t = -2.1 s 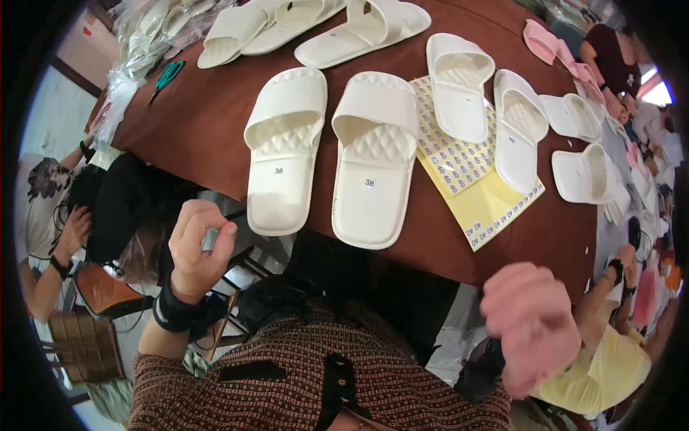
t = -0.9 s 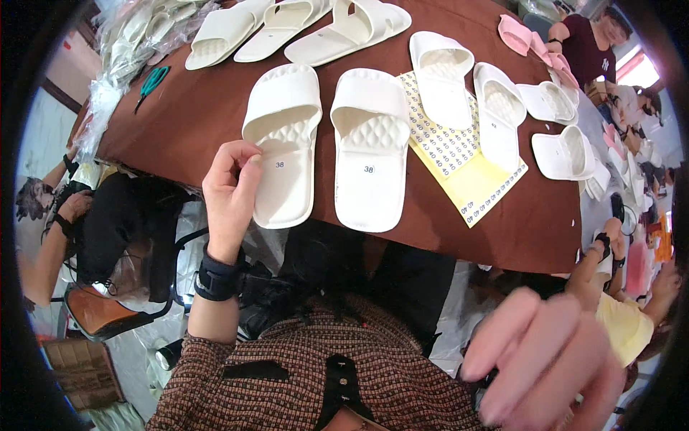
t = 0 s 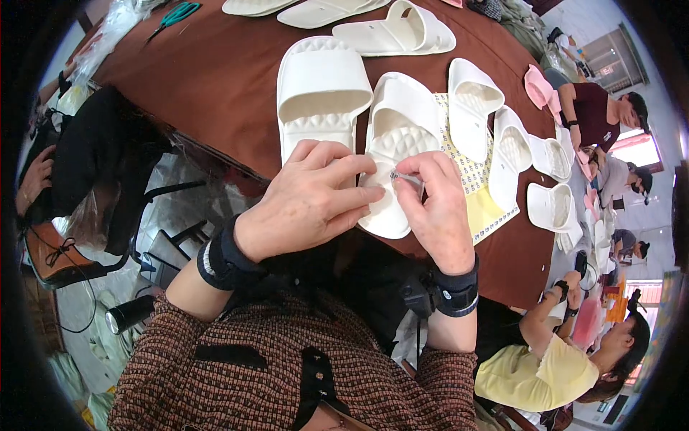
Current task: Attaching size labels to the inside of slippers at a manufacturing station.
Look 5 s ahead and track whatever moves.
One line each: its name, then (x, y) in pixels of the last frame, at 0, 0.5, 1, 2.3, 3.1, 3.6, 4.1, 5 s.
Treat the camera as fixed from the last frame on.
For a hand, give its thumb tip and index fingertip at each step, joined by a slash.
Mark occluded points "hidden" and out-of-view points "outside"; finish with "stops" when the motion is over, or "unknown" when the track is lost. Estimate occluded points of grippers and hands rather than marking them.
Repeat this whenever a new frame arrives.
left hand: (353, 210)/(378, 194) (356, 210)/(378, 195) (357, 208)/(378, 194) (355, 208)/(377, 193) (356, 208)/(377, 176) (354, 207)/(375, 174) (352, 204)/(376, 167) (356, 204)/(374, 173)
right hand: (403, 183)/(405, 170) (401, 180)/(404, 171) (400, 176)/(404, 170) (403, 173)/(403, 157) (391, 167)/(388, 151) (396, 157)/(396, 144) (414, 151)/(417, 137) (408, 155)/(407, 141)

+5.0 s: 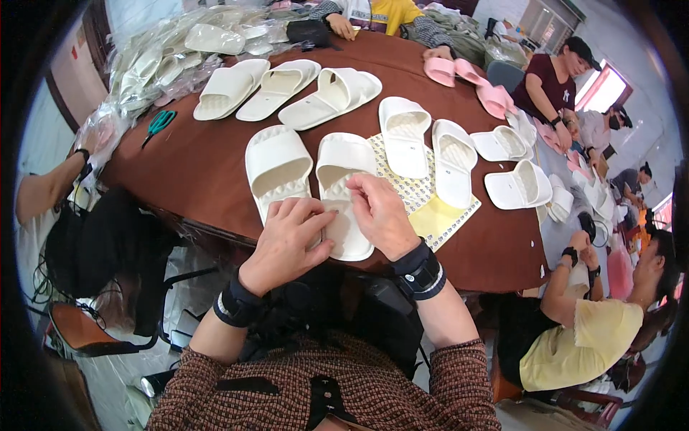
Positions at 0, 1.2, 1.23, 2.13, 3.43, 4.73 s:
white quilted slipper, size 38: (280, 172) (292, 187) (294, 188) (375, 193) (310, 208) (373, 192)
white quilted slipper, size 38: (344, 192) (349, 160) (351, 159) (440, 156) (426, 205) (432, 182)
left hand: (326, 244)/(332, 216) (240, 167)/(242, 163) (239, 167)/(242, 163) (260, 158)/(269, 152) (247, 179)/(250, 180) (347, 233)/(337, 198)
right hand: (357, 194)/(352, 184) (300, 179)/(313, 169) (302, 176)/(314, 167) (399, 217)/(412, 193) (424, 207)/(420, 161) (442, 172)/(448, 149)

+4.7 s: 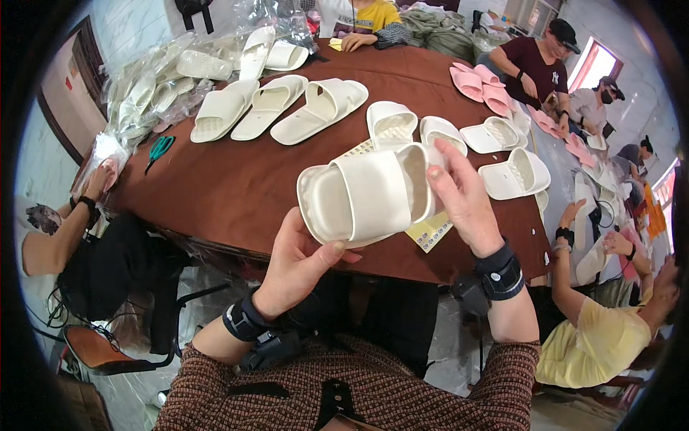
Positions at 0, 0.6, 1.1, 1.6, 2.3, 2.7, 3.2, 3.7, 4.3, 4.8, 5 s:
white quilted slipper, size 38: (366, 197) (338, 207) (364, 207) (424, 155) (488, 100) stops
white quilted slipper, size 38: (422, 181) (419, 213) (442, 221) (505, 112) stops
white ribbed slipper, size 40: (320, 110) (320, 110) (320, 110) (320, 110) (323, 108) (311, 94) (301, 153) (295, 170) (296, 171) (316, 199) (322, 201)
white ribbed slipper, size 40: (269, 106) (269, 106) (269, 106) (269, 106) (269, 106) (269, 106) (269, 106) (277, 110) (283, 111) (268, 160) (265, 182)
left hand: (339, 238)/(328, 206) (301, 234)/(304, 190) (318, 231)/(322, 216) (305, 197)/(309, 190) (291, 149)/(282, 133) (273, 129)/(268, 128) (259, 215)/(251, 216) (255, 160)/(250, 143) (256, 143)/(250, 121) (269, 221)/(251, 187) (278, 245)/(259, 205)
right hand: (426, 170)/(434, 147) (458, 199)/(458, 167) (475, 229)/(456, 210) (523, 170)/(502, 170) (474, 202)/(468, 198) (464, 205)/(460, 199) (472, 201)/(465, 194) (347, 155)/(347, 133) (316, 174)/(328, 134) (343, 181)/(333, 139) (345, 179)/(333, 138)

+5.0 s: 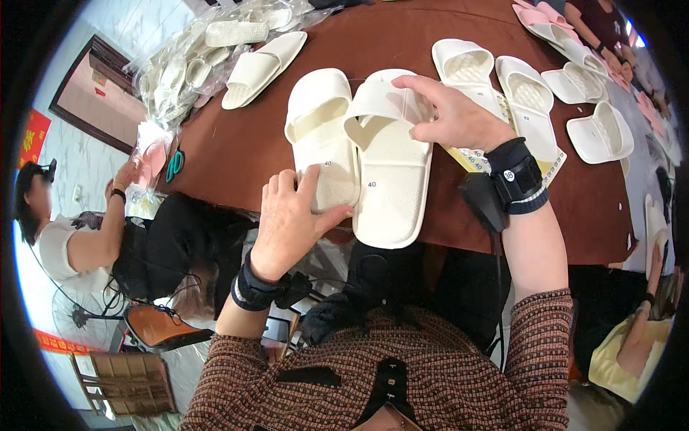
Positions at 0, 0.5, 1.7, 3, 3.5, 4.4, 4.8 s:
white ribbed slipper, size 40: (391, 157) (407, 148) stops
left hand: (341, 211)/(316, 168) (323, 204)/(309, 173) (331, 160)/(326, 158) (321, 156)/(319, 146) (316, 155)/(319, 147) (315, 173)/(324, 159) (315, 171)/(323, 161)
right hand: (416, 130)/(396, 82) (424, 107)/(403, 83) (419, 106)/(405, 88) stops

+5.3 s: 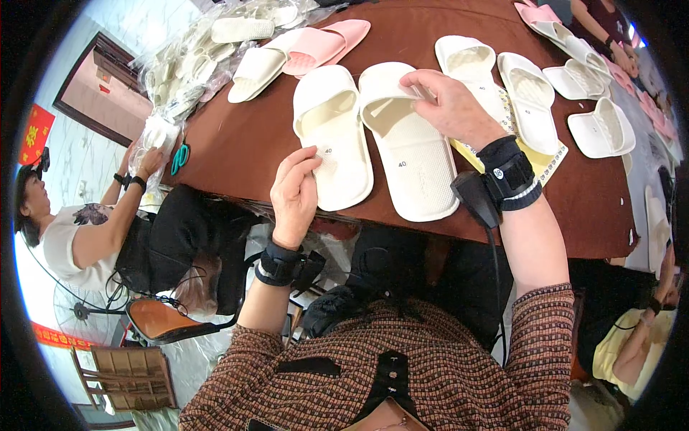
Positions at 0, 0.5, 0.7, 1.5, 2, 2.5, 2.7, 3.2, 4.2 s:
white ribbed slipper, size 40: (406, 140) (407, 138) (407, 136) (404, 137) (406, 135) (413, 134) (406, 134) (407, 137) (429, 86)
white ribbed slipper, size 40: (332, 136) (328, 125) (328, 125) (328, 125) (328, 125) (328, 125) (328, 125) (337, 136) (314, 149)
left hand: (307, 171)/(318, 160) (294, 168)/(305, 163) (290, 176)/(303, 163) unknown
right hand: (421, 101)/(405, 83) (418, 108)/(405, 88) (418, 109)/(406, 91) (415, 108)/(404, 90) (415, 122)/(405, 96) (416, 120)/(406, 93) (421, 125)/(409, 95) (421, 122)/(411, 91) (445, 77)/(439, 37)

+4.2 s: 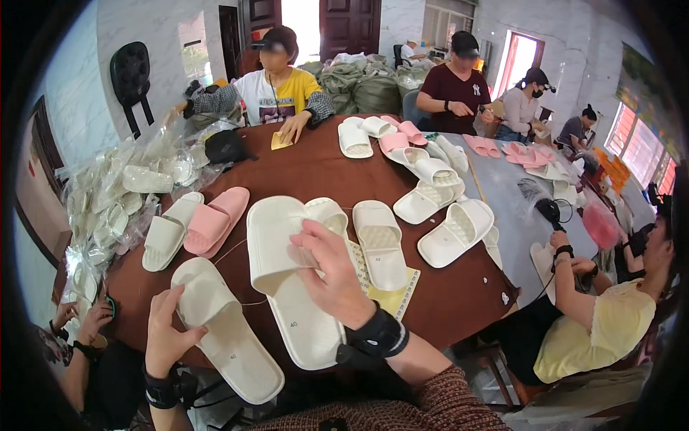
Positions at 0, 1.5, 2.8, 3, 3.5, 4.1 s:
white ribbed slipper, size 40: (293, 280) (475, 166) (466, 186) stops
white ribbed slipper, size 40: (224, 326) (428, 191) stops
pink slipper: (209, 226) (209, 226) (215, 224) (213, 221) (224, 264) (248, 297)
pink slipper: (230, 205) (230, 205) (232, 204) (230, 204) (277, 225) (345, 248)
left hand: (202, 334)/(182, 289) (378, 195)/(370, 143) (204, 237)/(200, 242) (200, 230)/(200, 225) (191, 283)/(190, 266) (188, 297)/(191, 281)
right hand: (305, 264)/(296, 239) (483, 186)/(486, 165) (403, 316)/(391, 296) (404, 316)/(394, 296) (375, 268)/(365, 242) (384, 232)/(367, 237)

